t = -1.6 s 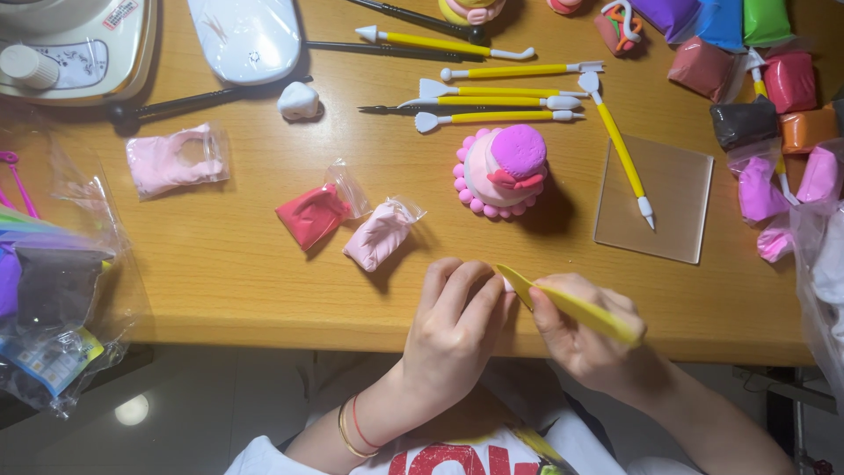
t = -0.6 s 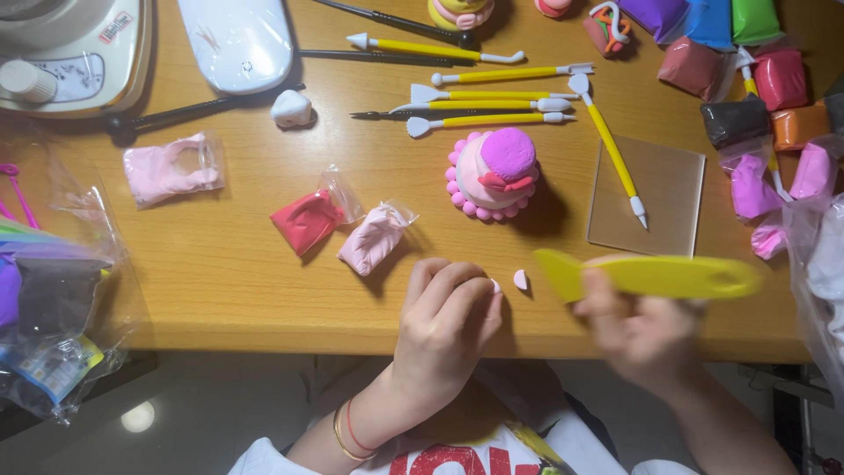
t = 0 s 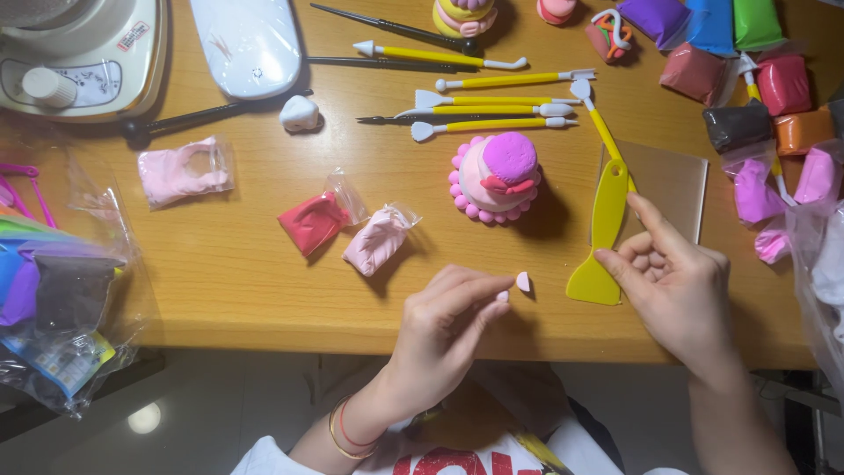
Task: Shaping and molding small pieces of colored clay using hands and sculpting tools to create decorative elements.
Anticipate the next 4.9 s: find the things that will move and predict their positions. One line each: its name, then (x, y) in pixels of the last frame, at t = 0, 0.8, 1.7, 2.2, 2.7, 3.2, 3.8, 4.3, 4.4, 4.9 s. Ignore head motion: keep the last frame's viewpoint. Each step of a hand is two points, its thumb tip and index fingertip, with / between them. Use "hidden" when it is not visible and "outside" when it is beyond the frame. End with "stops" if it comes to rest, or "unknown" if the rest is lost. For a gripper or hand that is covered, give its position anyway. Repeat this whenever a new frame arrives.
yellow plastic scraper: (604, 237) (614, 218) stops
clear acrylic plate: (655, 198) (655, 198) (655, 198) (655, 198) (655, 198) (675, 214) (728, 197) (583, 322) (550, 322) (514, 317)
small pale pink clay piece: (502, 297) hidden hidden hidden hidden (493, 286) (486, 283) stops
pale pink clay wedge: (524, 281) (524, 281) (563, 246) (557, 240) stops
left hand: (505, 304)/(513, 282) (520, 335)/(526, 325) (508, 304)/(517, 283) (513, 297)/(501, 297) (478, 283)/(505, 260) (498, 284)/(503, 264) (501, 288)/(490, 284) (449, 275)/(452, 255) (419, 259)/(432, 242) (378, 232)/(389, 223)
right hand: (606, 253)/(632, 199) (513, 341)/(511, 318) (559, 250)/(565, 234) (679, 199)/(672, 182) (658, 277)/(655, 160) (652, 274)/(674, 134) (701, 266)/(762, 132) (597, 401)/(580, 284) (561, 395)/(538, 288) (525, 379)/(485, 285)

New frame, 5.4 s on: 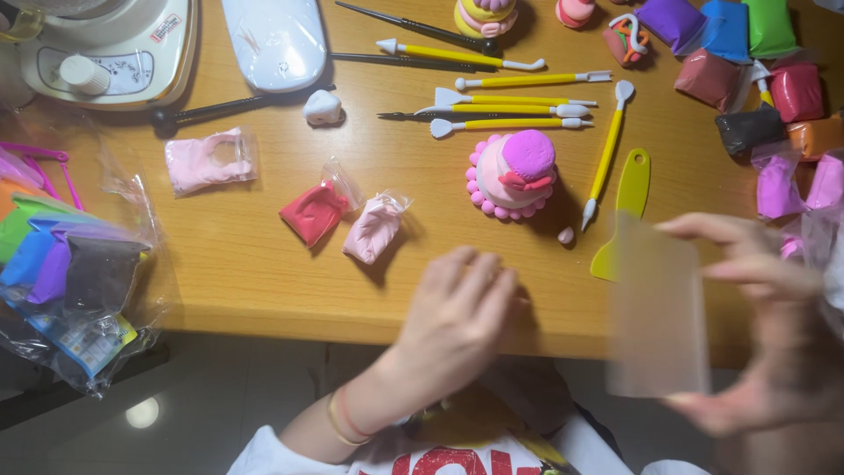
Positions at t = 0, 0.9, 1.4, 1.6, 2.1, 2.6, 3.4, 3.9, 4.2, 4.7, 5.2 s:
clear acrylic plate: (658, 309) (742, 324) (520, 301) (507, 297) (506, 297) (503, 297) (502, 288) (499, 289) (493, 308) (489, 308) (490, 298)
left hand: (515, 289)/(508, 271) (601, 260)/(603, 287) (429, 273)/(437, 248) (424, 264)/(428, 245) (421, 276)/(425, 256) (417, 275)/(422, 256) (412, 276)/(417, 258) stops
right hand: (664, 401)/(702, 277) (772, 423)/(812, 293) (527, 361)/(508, 269) (515, 353)/(504, 269) (513, 358)/(499, 268) (512, 358)/(493, 267) (509, 356)/(488, 264) (507, 357)/(484, 265) (507, 361)/(483, 269) stops

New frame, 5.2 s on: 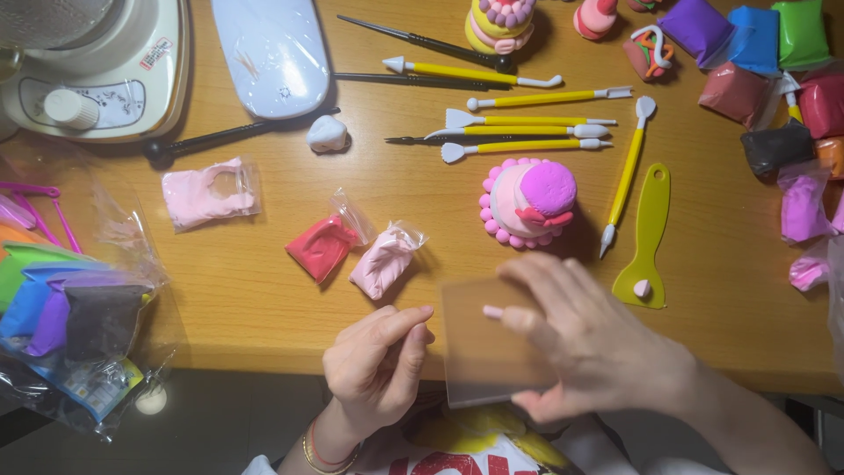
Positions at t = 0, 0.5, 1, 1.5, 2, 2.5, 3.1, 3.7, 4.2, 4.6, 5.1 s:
clear acrylic plate: (505, 339) (523, 359) (527, 377) (617, 356) (605, 347) (524, 335) (515, 349) (513, 351) (519, 339) (585, 350) (588, 357)
small pale pink clay piece: (494, 311) (519, 327) (503, 339) (510, 337) (513, 320) (509, 315) (500, 321) (498, 322) (501, 314) (497, 320) (499, 323)
left hand: (420, 331)/(428, 311) (433, 324)/(448, 296) (503, 352)/(510, 346) (510, 345)/(514, 331) (510, 317)/(494, 320) (449, 315)/(454, 303) (437, 317)/(441, 305) (437, 318)/(440, 304) (435, 318)/(440, 305) (466, 322)/(466, 295) (458, 315)/(482, 298)
right hand: (519, 403)/(493, 316) (534, 421)/(560, 338) (541, 449)/(583, 363) (608, 433)/(693, 364) (593, 424)/(662, 351) (522, 393)/(538, 321) (518, 402)/(524, 322) (518, 401)/(519, 318) (523, 401)/(530, 321) (580, 422)/(639, 346) (583, 421)/(631, 352)

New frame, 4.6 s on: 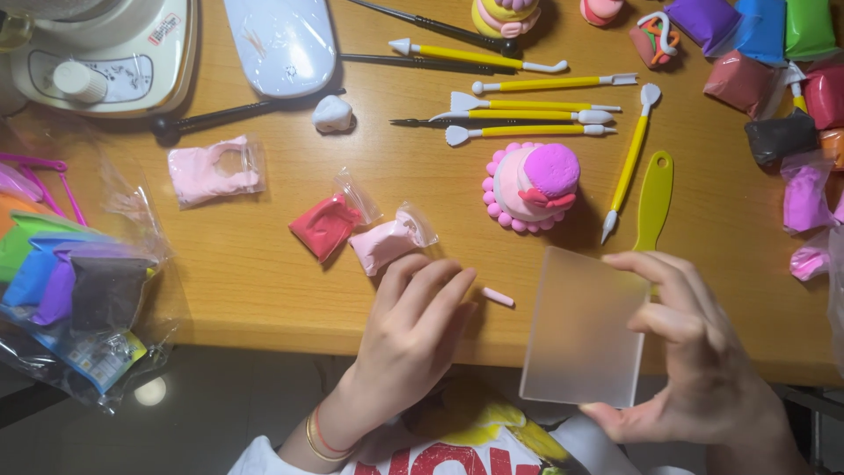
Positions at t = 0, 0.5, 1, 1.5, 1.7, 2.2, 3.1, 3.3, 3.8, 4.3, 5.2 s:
clear acrylic plate: (584, 329) (587, 338) (510, 324) (515, 313) (548, 323) (728, 271) (719, 262) stops
yellow sculpting tool with curved blade tip: (522, 115) (522, 115) (522, 115) (522, 115) (522, 115) (522, 115) (522, 115) (522, 115) (522, 115) (515, 117) (744, 325)
small pale pink clay piece: (497, 297) (500, 298) (499, 299) (499, 292) (493, 298) (498, 303) (519, 301) (522, 301) (525, 294) (518, 292) (513, 303)
left hand: (467, 299)/(467, 272) (458, 293)/(483, 276) (417, 320)/(423, 292) (414, 321)/(420, 292) (435, 310)/(443, 282) (473, 294)/(486, 294) (491, 291)/(508, 290) (490, 286)/(514, 289) (498, 288)/(509, 285) (503, 288)/(501, 283) (492, 284)/(505, 295)
right hand: (578, 401)/(638, 323) (580, 402)/(630, 332) (513, 379)/(511, 297) (520, 379)/(531, 299) (550, 397)/(586, 311) (685, 312)/(785, 282) (704, 256)/(689, 249) (653, 220)/(621, 202) (600, 131)/(583, 121) (545, 120)/(550, 112) (824, 344)/(775, 319)

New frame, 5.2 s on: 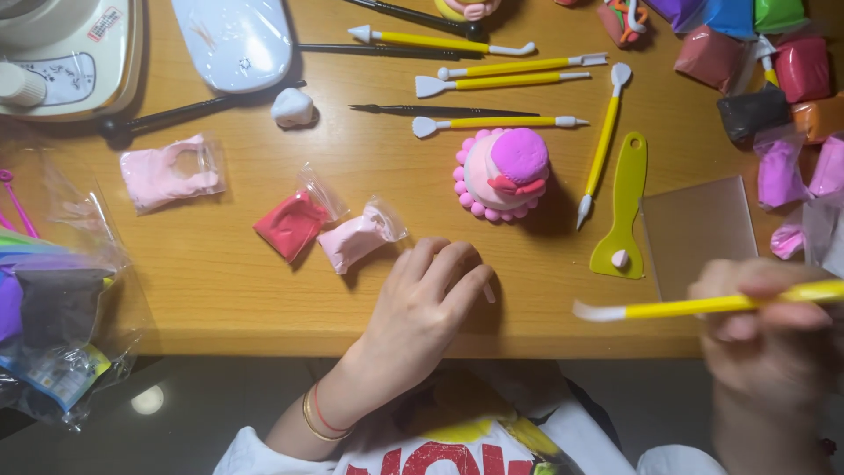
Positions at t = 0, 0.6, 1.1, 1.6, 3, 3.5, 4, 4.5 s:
yellow sculpting tool with curved blade tip: (719, 303) (653, 324) (602, 271) (579, 250) stops
small pale pink clay piece: (488, 293) (470, 275) (461, 274) (459, 275) (457, 271) (457, 271) (460, 271) (465, 269)
left hand: (466, 275)/(480, 285) (450, 279)/(461, 269) (433, 269)/(446, 263) (430, 270)/(441, 265) (439, 279)/(443, 276) (437, 280)/(446, 280) (454, 272)/(445, 282) (453, 267)/(451, 270)
right hand: (800, 319)/(751, 296) (635, 323)/(628, 310) (573, 275)/(571, 269) (550, 256)/(547, 255) (543, 251)/(543, 249) stops

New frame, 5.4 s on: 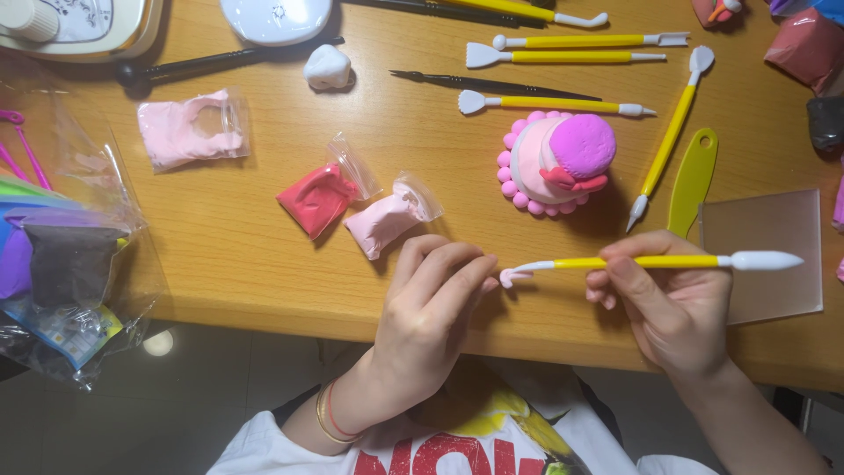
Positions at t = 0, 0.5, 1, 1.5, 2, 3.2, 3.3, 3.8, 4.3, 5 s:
yellow sculpting tool with curved blade tip: (653, 263) (668, 307) (684, 327) (695, 342) (804, 322) (806, 219) stops
small pale pink clay piece: (512, 277) (523, 295) (529, 304) (536, 323) (528, 317) (565, 325) (575, 329) (550, 342) (553, 348) (544, 344)
left hand: (492, 279)/(491, 262) (511, 300)/(512, 297) (517, 315)/(523, 295) (523, 328)/(527, 318) (521, 329)/(525, 314) (538, 325)/(552, 313) (541, 337)/(561, 315) (544, 352)/(548, 322) (545, 361)/(547, 325) (544, 349)/(554, 334)
right hand: (615, 261)/(610, 256) (638, 309)/(630, 298) (655, 329)/(645, 314) (667, 340)/(661, 326) (769, 310)/(775, 300) (722, 274)/(708, 260) (608, 338)/(604, 309) (559, 357)/(565, 332) (565, 355)/(563, 342) (575, 355)/(570, 341)

